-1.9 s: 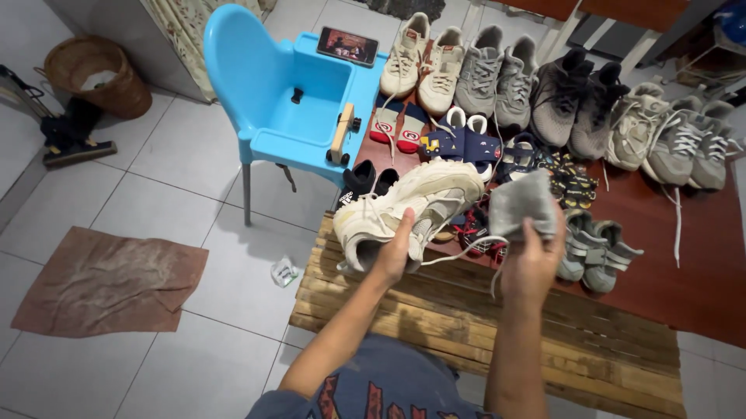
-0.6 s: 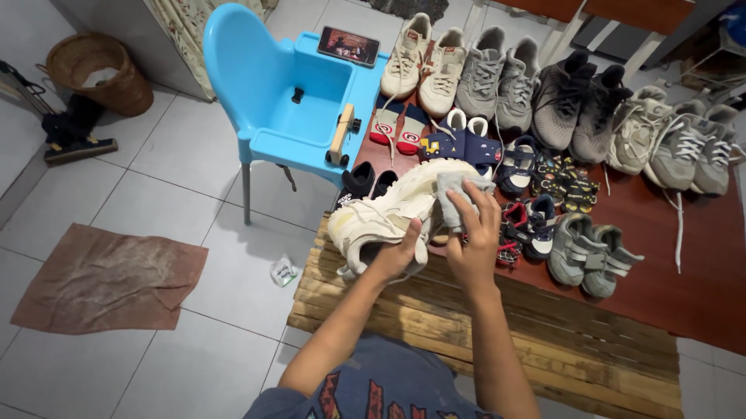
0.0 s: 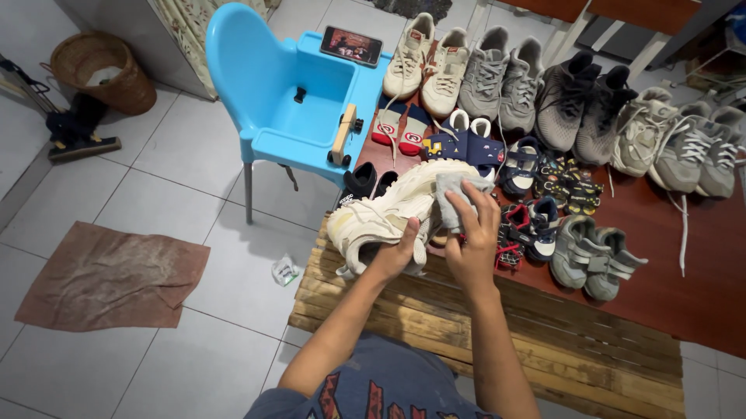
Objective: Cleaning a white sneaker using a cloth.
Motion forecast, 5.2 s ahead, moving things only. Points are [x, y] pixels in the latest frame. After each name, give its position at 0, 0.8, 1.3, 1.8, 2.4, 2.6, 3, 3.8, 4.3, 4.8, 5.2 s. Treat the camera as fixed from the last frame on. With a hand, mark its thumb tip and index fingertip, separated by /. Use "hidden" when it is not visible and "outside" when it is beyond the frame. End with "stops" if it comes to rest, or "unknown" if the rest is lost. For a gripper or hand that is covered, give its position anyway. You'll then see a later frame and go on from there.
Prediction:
left hand: [433, 201]/[422, 212] [424, 210]/[414, 220] [420, 214]/[413, 221] [418, 211]/[412, 223] [419, 210]/[412, 225] [420, 211]/[413, 225] [418, 209]/[413, 225] [417, 202]/[412, 226] [417, 199]/[413, 221] stops

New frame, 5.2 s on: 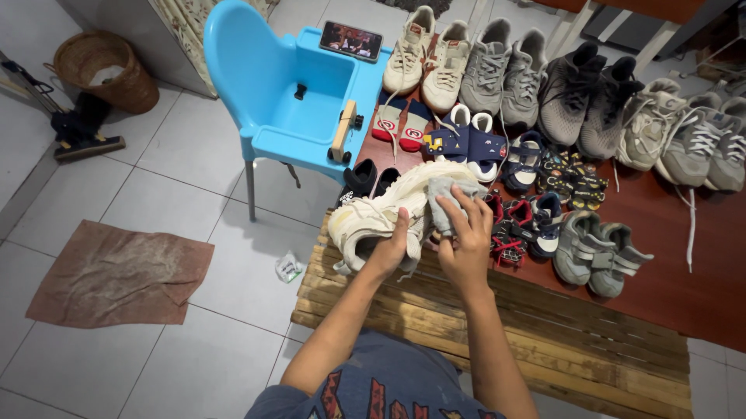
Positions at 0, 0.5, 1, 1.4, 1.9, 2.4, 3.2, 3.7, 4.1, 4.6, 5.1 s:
chunky white sneaker: [400, 211] [399, 211] [396, 209] [387, 205] [407, 211] [406, 209] [405, 212] [382, 202] [383, 208] [420, 227] [414, 211]
small gray cloth: [450, 199] [449, 200] [442, 205] [422, 248] [462, 205] [448, 205] [474, 212] [424, 265] [497, 220] [404, 182] [402, 226]
left hand: [418, 191]/[413, 216] [419, 189]/[414, 217] [416, 189]/[414, 215] [407, 206]/[402, 209] [439, 244]/[434, 224] [412, 235]/[408, 224] [429, 238]/[430, 235] [390, 203]/[393, 216] [416, 226]/[407, 204] [459, 280]/[441, 258] [437, 281]/[428, 268]
right hand: [450, 230]/[435, 199] [450, 231]/[436, 199] [443, 235]/[428, 205] [431, 259]/[414, 243] [455, 229]/[446, 207] [438, 228]/[423, 216] [460, 240]/[458, 214] [433, 279]/[418, 261] [499, 234]/[495, 205] [403, 206]/[394, 186] [412, 244]/[402, 233]

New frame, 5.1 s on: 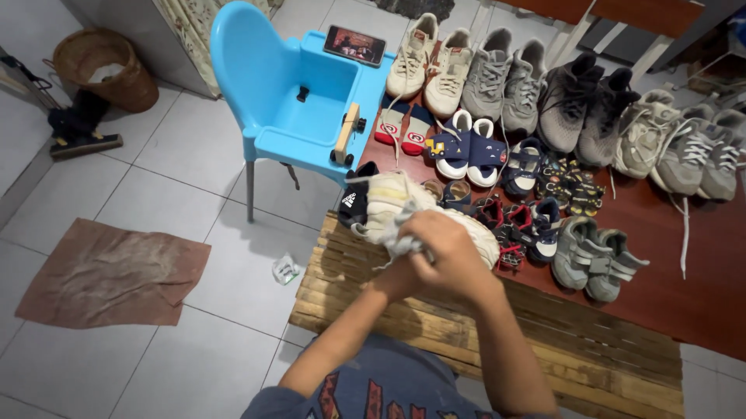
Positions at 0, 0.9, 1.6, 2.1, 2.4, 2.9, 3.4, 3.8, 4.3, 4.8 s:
chunky white sneaker: [414, 216] [412, 228] [415, 226] [404, 217] [403, 217] [391, 213] [387, 213] [376, 208] [388, 214] [382, 206]
small gray cloth: [404, 230] [427, 203] [455, 210] [398, 230] [403, 232] [441, 221] [482, 215] [406, 264] [445, 212] [412, 243]
left hand: [436, 286]/[427, 273] [438, 271]/[430, 262] [452, 256]/[438, 244] [440, 247]/[428, 235] [408, 241]/[401, 232] [418, 244]/[409, 232] [429, 259]/[410, 233] [395, 261]/[392, 257] [403, 241]/[416, 233] [397, 233]/[398, 239]
right hand: [414, 249]/[405, 238] [434, 221]/[416, 213] [467, 229]/[449, 220] [406, 248]/[396, 257] [413, 246]/[400, 259] [443, 238]/[438, 246] [486, 236]/[480, 213] [419, 273]/[399, 256] [447, 231]/[441, 205] [411, 259]/[399, 240]

